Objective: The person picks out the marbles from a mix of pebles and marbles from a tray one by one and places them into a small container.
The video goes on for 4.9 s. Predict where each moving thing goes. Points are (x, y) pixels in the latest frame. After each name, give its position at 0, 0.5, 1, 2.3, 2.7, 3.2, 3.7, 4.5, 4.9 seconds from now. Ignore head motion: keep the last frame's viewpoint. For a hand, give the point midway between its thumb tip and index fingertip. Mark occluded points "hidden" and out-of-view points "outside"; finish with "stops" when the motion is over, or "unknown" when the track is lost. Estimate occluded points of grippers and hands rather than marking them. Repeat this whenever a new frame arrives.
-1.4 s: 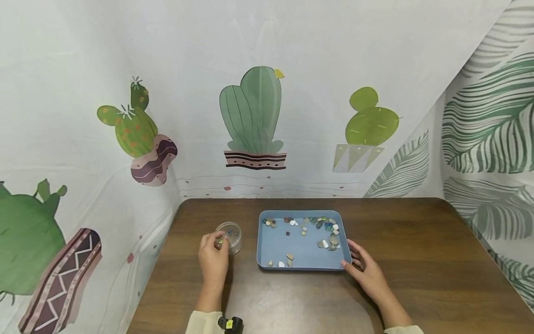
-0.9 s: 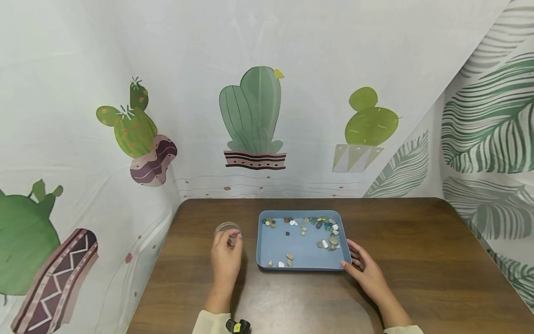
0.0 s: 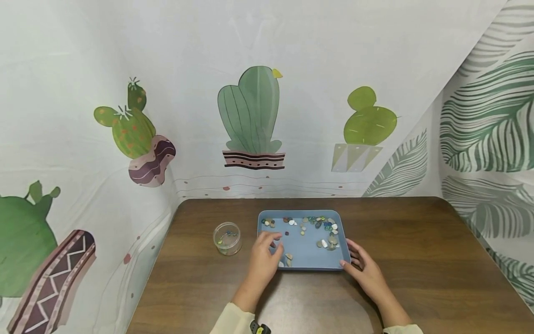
left hand: (284, 241) (305, 240) (323, 240) (328, 233) unknown

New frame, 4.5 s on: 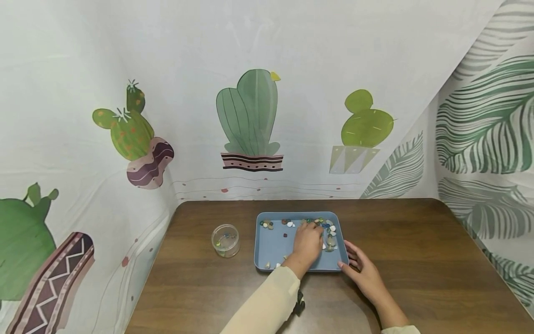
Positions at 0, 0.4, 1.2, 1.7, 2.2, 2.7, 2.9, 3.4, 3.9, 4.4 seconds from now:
small glass marble: (321, 228) (321, 230) (312, 235) (293, 235) (268, 233) (242, 233) (235, 234) (225, 237) (222, 239) hidden
left hand: (325, 235) (323, 235) (316, 236) (296, 236) (270, 234) (243, 235) (236, 236) (227, 239) stops

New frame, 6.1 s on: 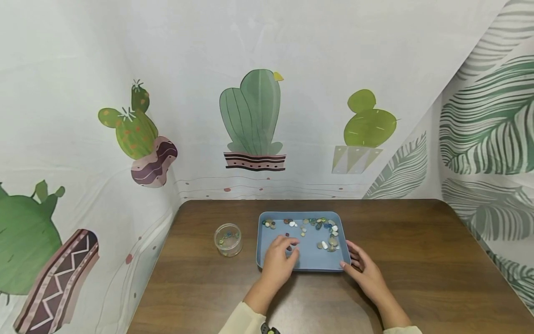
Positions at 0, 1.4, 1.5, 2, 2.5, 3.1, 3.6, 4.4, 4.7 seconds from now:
small glass marble: hidden hidden hidden (331, 236) (328, 234) (328, 234) (326, 236) (302, 233) (285, 232)
left hand: (301, 246) (335, 238) (336, 238) (334, 238) (331, 237) (330, 237) (329, 236) (303, 236) (287, 233)

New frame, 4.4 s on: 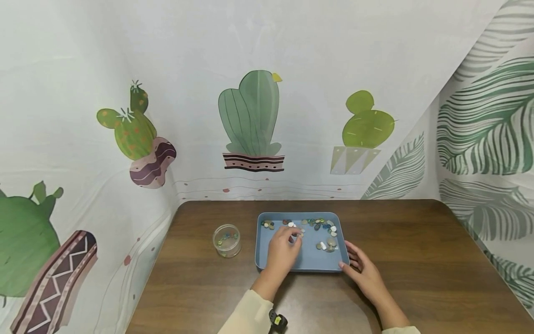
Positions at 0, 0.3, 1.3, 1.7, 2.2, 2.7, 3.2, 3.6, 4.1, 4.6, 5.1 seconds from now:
small glass marble: (301, 234) (284, 232) (235, 233) (225, 235) (222, 240) hidden hidden hidden hidden hidden hidden
left hand: (302, 236) (286, 234) (236, 234) (226, 238) (223, 241) (223, 242) (223, 241) (225, 240) (244, 240) (269, 241) (294, 236)

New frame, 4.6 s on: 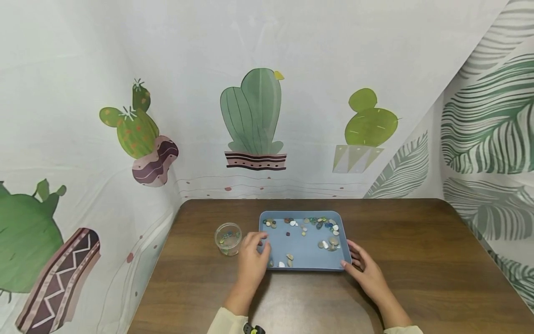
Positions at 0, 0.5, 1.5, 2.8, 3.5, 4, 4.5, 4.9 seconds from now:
greenish glass marble: (310, 220) (310, 220) (310, 220) (311, 220) (310, 220) (309, 220) (303, 222) (298, 221)
left hand: (271, 240) (296, 235) (313, 224) (314, 223) (314, 224) (311, 221) (307, 222) (299, 223)

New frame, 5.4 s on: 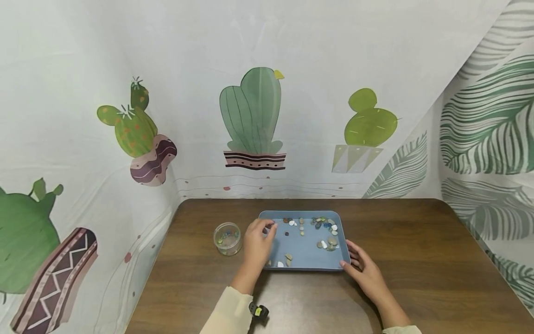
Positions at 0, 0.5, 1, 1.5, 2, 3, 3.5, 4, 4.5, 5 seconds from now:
greenish glass marble: (275, 225) (252, 227) (233, 231) (226, 234) (224, 238) hidden hidden hidden hidden hidden
left hand: (277, 226) (253, 228) (234, 232) (227, 236) (225, 238) (234, 239) (255, 240) (278, 241) (298, 235) (309, 227)

